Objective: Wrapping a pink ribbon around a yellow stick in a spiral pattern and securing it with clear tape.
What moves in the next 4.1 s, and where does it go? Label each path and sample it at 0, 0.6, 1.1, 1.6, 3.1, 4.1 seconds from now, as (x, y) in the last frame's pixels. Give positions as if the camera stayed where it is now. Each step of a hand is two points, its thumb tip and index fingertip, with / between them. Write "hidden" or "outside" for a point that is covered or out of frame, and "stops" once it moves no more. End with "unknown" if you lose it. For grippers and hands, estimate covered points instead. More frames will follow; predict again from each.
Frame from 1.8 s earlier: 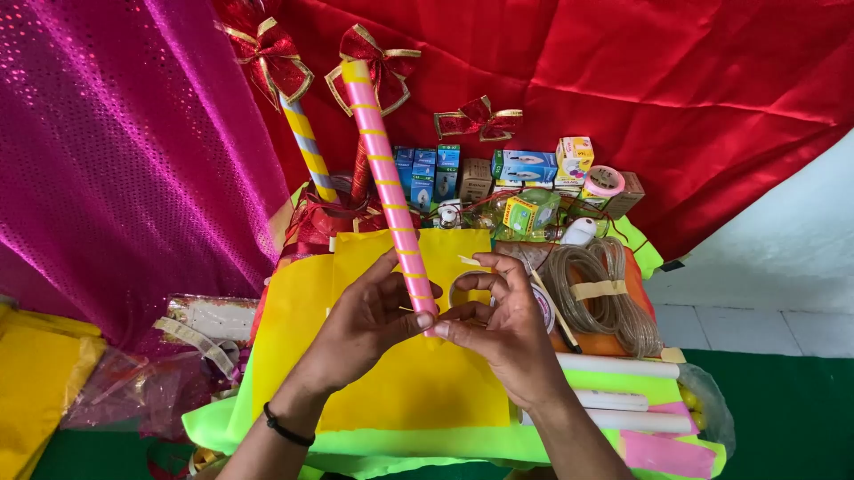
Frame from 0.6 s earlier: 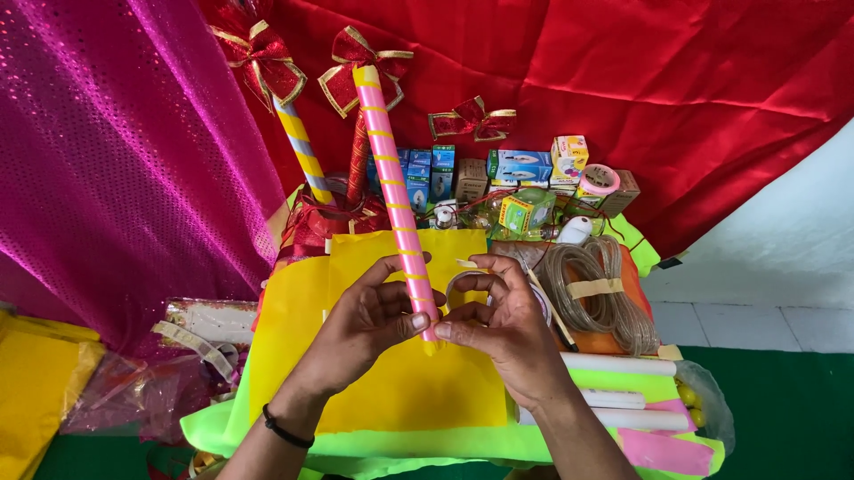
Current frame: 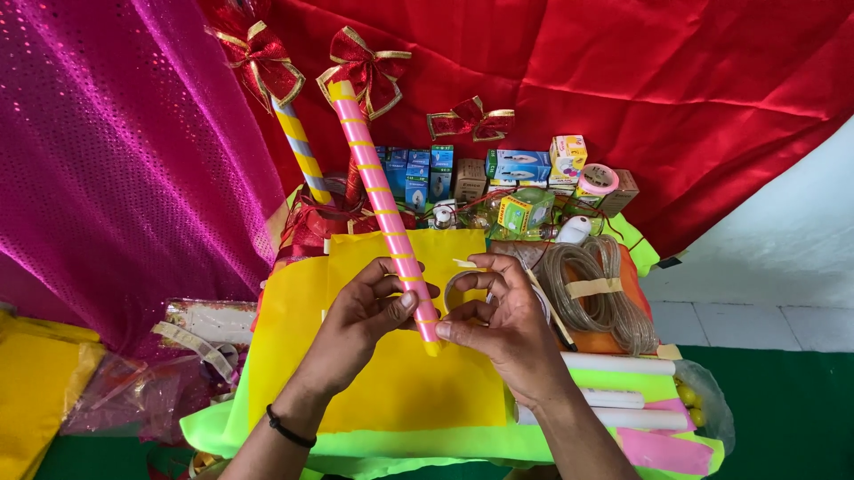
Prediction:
pink and yellow spiral-wrapped stick: (388, 219) (388, 205) (380, 205) (387, 217) (378, 221) (344, 203)
left hand: (415, 298)/(422, 277) (428, 332)/(426, 257) (431, 323)/(426, 266) (427, 321)/(426, 268) (418, 325)/(419, 248) (415, 308)/(395, 234)
right hand: (442, 331)/(470, 268) (442, 329)/(468, 266) (436, 329)/(469, 269) (445, 326)/(469, 267) (437, 331)/(463, 270) (455, 308)/(465, 277)

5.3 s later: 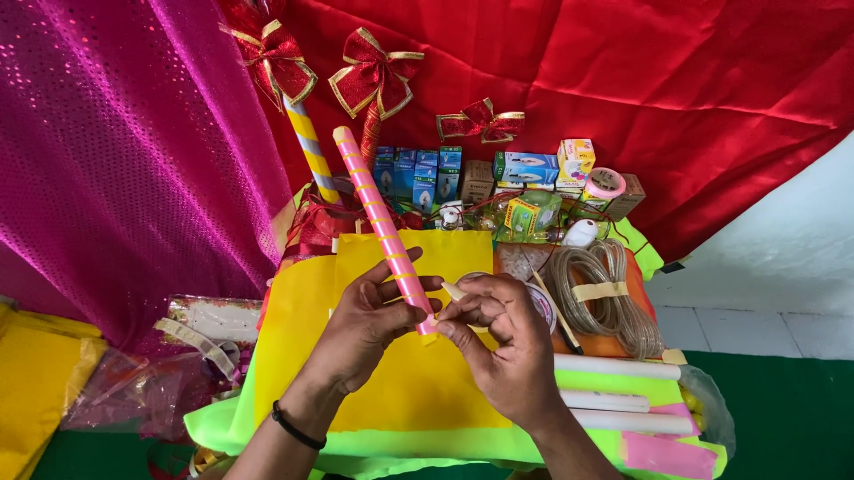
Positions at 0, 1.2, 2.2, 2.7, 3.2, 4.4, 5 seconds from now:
pink and yellow spiral-wrapped stick: (387, 235) (386, 235) (376, 231) (370, 216) (380, 225) (364, 216) (329, 206)
small piece of beige tape: (454, 291) (453, 299) (468, 309) (476, 269) (468, 269) (469, 283) (439, 308)
left hand: (425, 314)/(424, 257) (429, 315)/(425, 255) (416, 306)/(413, 254) (423, 311)/(412, 245) (431, 315)/(421, 262) (424, 305)/(408, 251) (434, 305)/(399, 247)
right hand: (440, 327)/(463, 289) (447, 330)/(464, 296) (466, 332)/(481, 304) (461, 309)/(484, 273) (452, 308)/(476, 273) (481, 290)/(478, 286) (452, 311)/(449, 302)

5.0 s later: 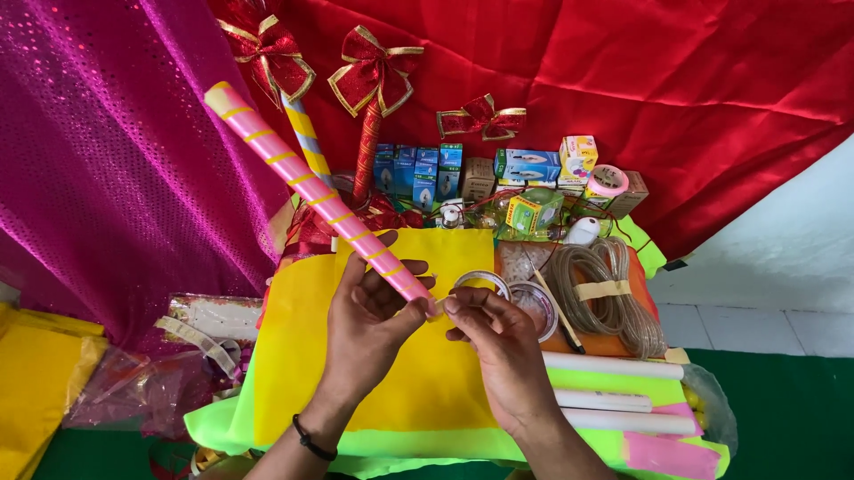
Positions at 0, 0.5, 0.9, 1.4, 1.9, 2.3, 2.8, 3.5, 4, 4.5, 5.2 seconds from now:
pink and yellow spiral-wrapped stick: (328, 204) (319, 208) (315, 209) (311, 211) (315, 210) (322, 215) (317, 206) (329, 215) (297, 210) (302, 211) (323, 218)
left hand: (435, 304)/(399, 245) (436, 306)/(401, 248) (438, 306)/(402, 250) (438, 307)/(402, 250) (441, 311)/(407, 253) (431, 305)/(400, 248) (440, 309)/(407, 249) (430, 303)/(405, 248) (425, 299)/(390, 247) (448, 314)/(417, 257) (456, 322)/(430, 264)
right hand: (453, 310)/(450, 301) (446, 308)/(446, 305) (446, 310)/(447, 305) (446, 309)/(449, 305) (451, 303)/(452, 309) (446, 304)/(449, 307) (449, 304)/(448, 299) (442, 313)/(455, 289) (450, 308)/(457, 293) (456, 304)/(461, 291) (471, 310)/(480, 298)

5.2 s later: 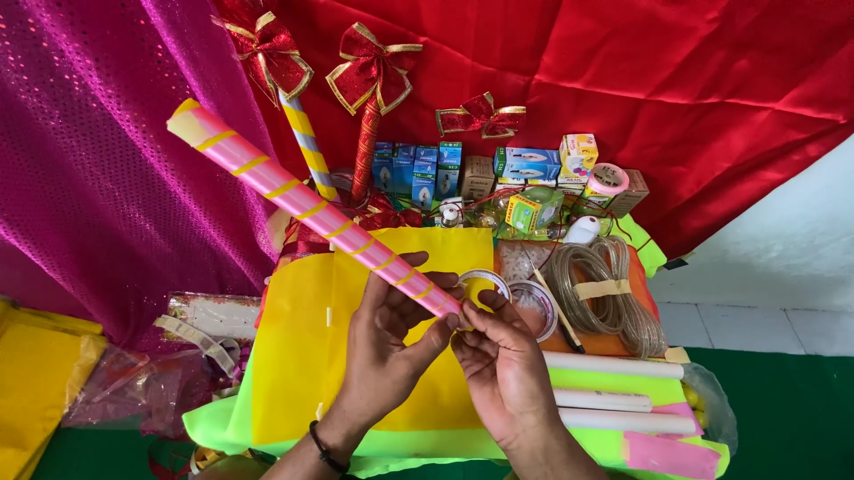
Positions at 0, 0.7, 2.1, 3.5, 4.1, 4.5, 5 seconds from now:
pink and yellow spiral-wrapped stick: (320, 217) (320, 220) (363, 212) stops
right hand: (470, 309)/(479, 297) (471, 306)/(473, 300) (464, 293)/(472, 273) (540, 277)/(536, 269) (537, 266)/(545, 272) (544, 279)/(548, 278) (543, 287)/(535, 275)

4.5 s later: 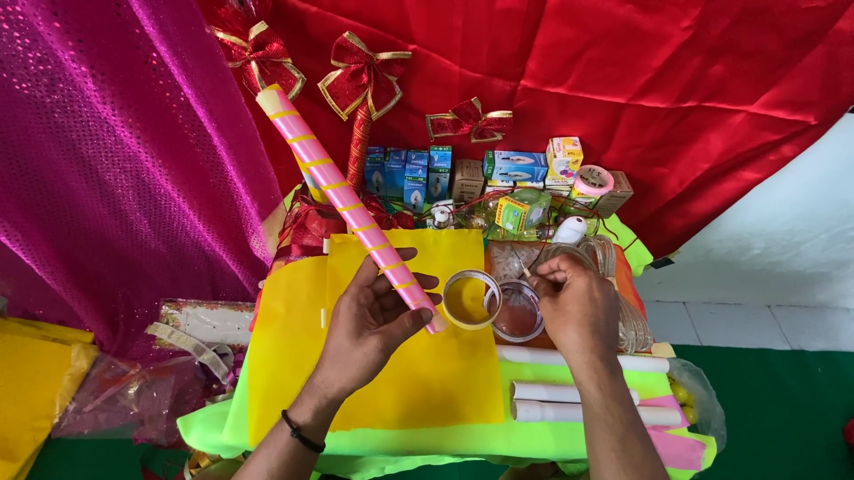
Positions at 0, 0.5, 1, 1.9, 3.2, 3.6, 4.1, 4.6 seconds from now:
pink and yellow spiral-wrapped stick: (354, 212) (354, 211) (355, 210) (319, 215) (387, 263) (411, 253) (400, 253) (395, 253)
small piece of beige tape: (438, 321) (438, 322) (437, 320) (425, 301) hidden hidden hidden hidden
left hand: (431, 314)/(415, 261) (432, 313)/(416, 260) (430, 311)/(414, 259) (409, 293)/(391, 239) (337, 252)/(369, 239) (288, 254)/(279, 242) (263, 249)/(272, 261) (269, 246)/(274, 259)
right hand: (533, 278)/(537, 277) (532, 286)/(524, 274) (482, 321)/(481, 304) (443, 325)/(448, 320) (505, 271)/(520, 251) (520, 261)/(537, 239) (510, 256)/(529, 235) (502, 254)/(514, 240)

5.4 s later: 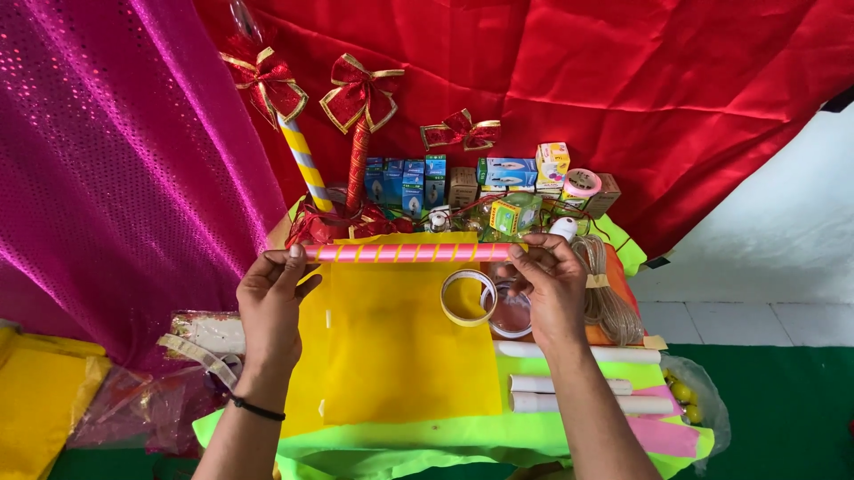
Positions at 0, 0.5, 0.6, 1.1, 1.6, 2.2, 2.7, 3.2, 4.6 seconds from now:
pink and yellow spiral-wrapped stick: (411, 253) (418, 250) (417, 251) (428, 250) (417, 253) stops
left hand: (298, 245)/(305, 257) (308, 247)/(317, 259) (306, 247)/(316, 258) (309, 246)/(327, 254) (317, 249)/(321, 253) (308, 247)/(314, 253) (308, 251)/(313, 260) (313, 252)/(322, 254) (294, 246)/(321, 245)
right hand: (512, 249)/(523, 240) (523, 245)/(534, 237) (524, 245)/(535, 238) (530, 243)/(542, 239) (519, 246)/(527, 240) (516, 244)/(530, 233) (516, 248)/(531, 234) (511, 250)/(525, 240) (516, 248)/(528, 243)

